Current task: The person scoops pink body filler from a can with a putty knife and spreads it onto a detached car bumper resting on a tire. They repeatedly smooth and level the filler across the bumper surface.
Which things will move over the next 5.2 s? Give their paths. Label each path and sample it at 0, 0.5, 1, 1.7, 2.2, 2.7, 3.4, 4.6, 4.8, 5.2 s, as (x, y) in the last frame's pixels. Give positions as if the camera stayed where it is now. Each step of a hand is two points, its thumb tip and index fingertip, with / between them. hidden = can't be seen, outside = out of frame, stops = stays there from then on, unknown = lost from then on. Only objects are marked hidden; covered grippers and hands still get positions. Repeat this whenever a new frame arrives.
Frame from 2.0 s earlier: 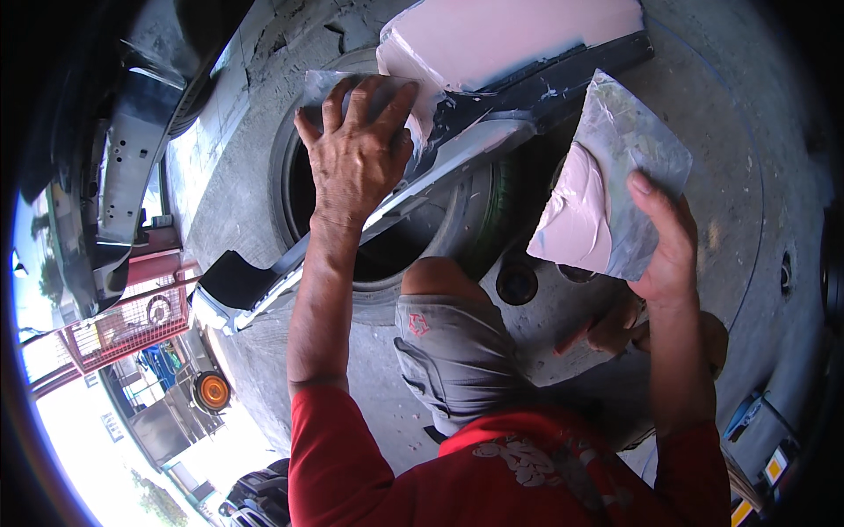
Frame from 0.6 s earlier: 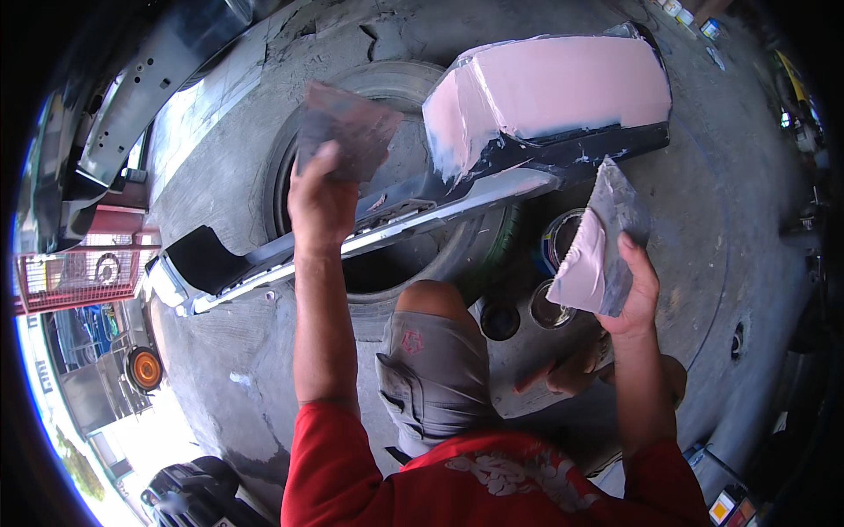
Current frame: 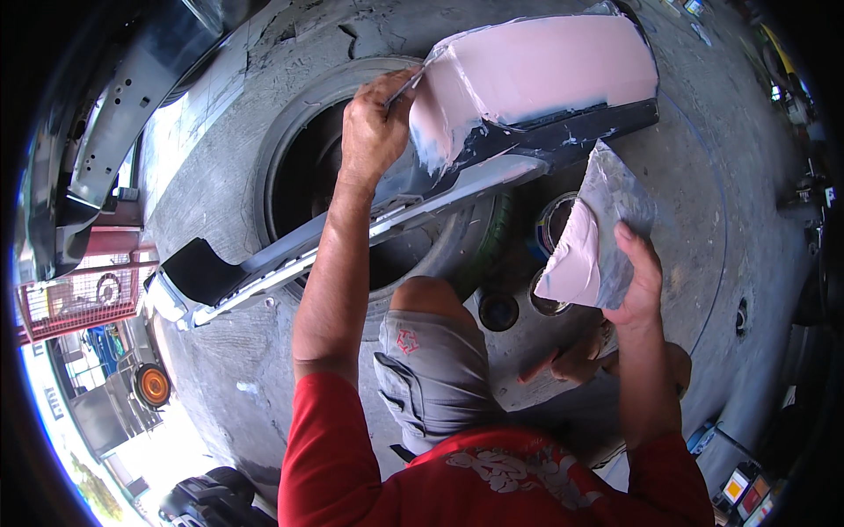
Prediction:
small metal filler spreader: (413, 79) (415, 131) (411, 166) (462, 235) (430, 136) (416, 154) (400, 102) (416, 116) (393, 108) (421, 97)
metal mixing plate with pink filler: (595, 232) (593, 230) (591, 225) (578, 223) (593, 216) (600, 213) stops
left hand: (410, 94)/(417, 71) (394, 161)/(425, 134) (387, 175)/(415, 149) (465, 299)/(498, 263) (411, 168)/(431, 132) (392, 170)/(417, 140) (393, 127)/(401, 91) (410, 145)/(420, 104) (390, 130)/(396, 94) (410, 133)/(425, 93)
right hand: (624, 228)/(601, 199) (620, 224)/(596, 196) (619, 217)/(596, 192) (574, 252)/(570, 223) (611, 224)/(605, 199) (622, 217)/(610, 198) (625, 208)/(619, 189) (628, 210)/(624, 193) (624, 208)/(620, 194) (631, 213)/(626, 194)

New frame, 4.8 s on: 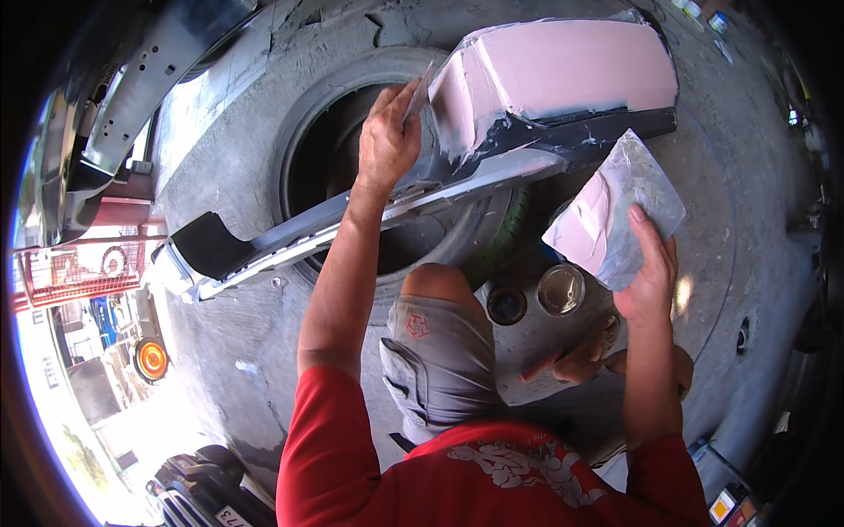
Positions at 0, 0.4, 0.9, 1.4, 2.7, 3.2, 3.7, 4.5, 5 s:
small metal filler spreader: (418, 95) (447, 86) (441, 146) (505, 226) (423, 147) (468, 187) (410, 98) (437, 146) (425, 99)
metal mixing plate with pink filler: (615, 213) (619, 214) (615, 213) (592, 224) (620, 215) (583, 227) (623, 221) (609, 222) (616, 222)
left hand: (414, 116)/(422, 81) (434, 120)/(452, 83) (417, 179)/(457, 149) (473, 272)/(515, 235) (443, 185)/(473, 151) (461, 229)/(496, 198) (405, 113)/(412, 88) (407, 165)/(434, 141) (417, 113)/(426, 93)
right hand: (638, 209)/(635, 196) (645, 214)/(640, 197) (639, 209)/(635, 195) (620, 214)/(594, 192) (646, 215)/(633, 191) (607, 218)/(590, 192) (652, 216)/(623, 186) (632, 216)/(611, 186) (642, 216)/(620, 187)

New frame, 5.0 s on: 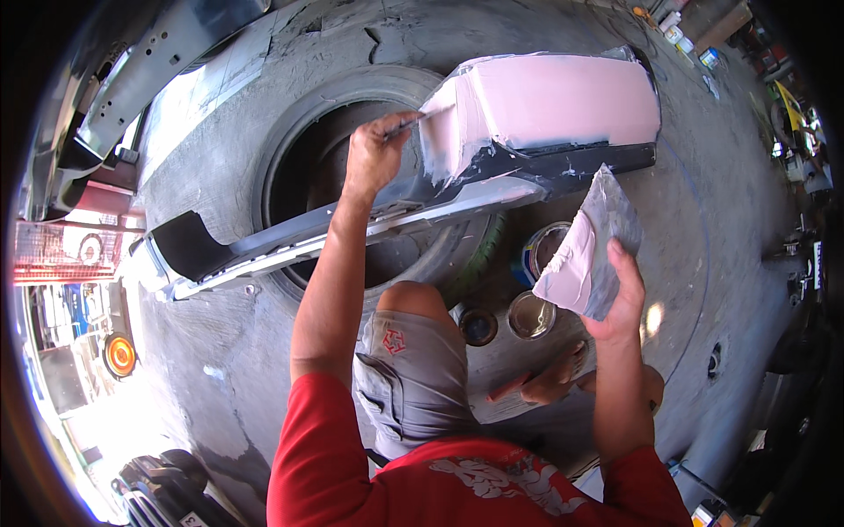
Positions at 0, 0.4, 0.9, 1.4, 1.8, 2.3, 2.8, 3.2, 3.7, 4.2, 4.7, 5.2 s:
small metal filler spreader: (415, 121) (402, 181) (353, 151) (512, 293) (489, 511) outside outside hidden hidden (56, 384) (96, 391) (128, 369)
metal mixing plate with pink filler: (589, 250) (579, 234) (553, 262) (660, 290) hidden hidden hidden hidden hidden (49, 338) (62, 354) (54, 344)
left hand: (407, 133)/(417, 115) (382, 186)/(398, 168) (330, 168)/(327, 135) (508, 298)/(508, 268) (444, 521)/(485, 499) outside outside unknown
right hand: (615, 245)/(595, 217) (605, 229)/(585, 206) (580, 244)/(553, 225) (679, 290)/(658, 267) unknown

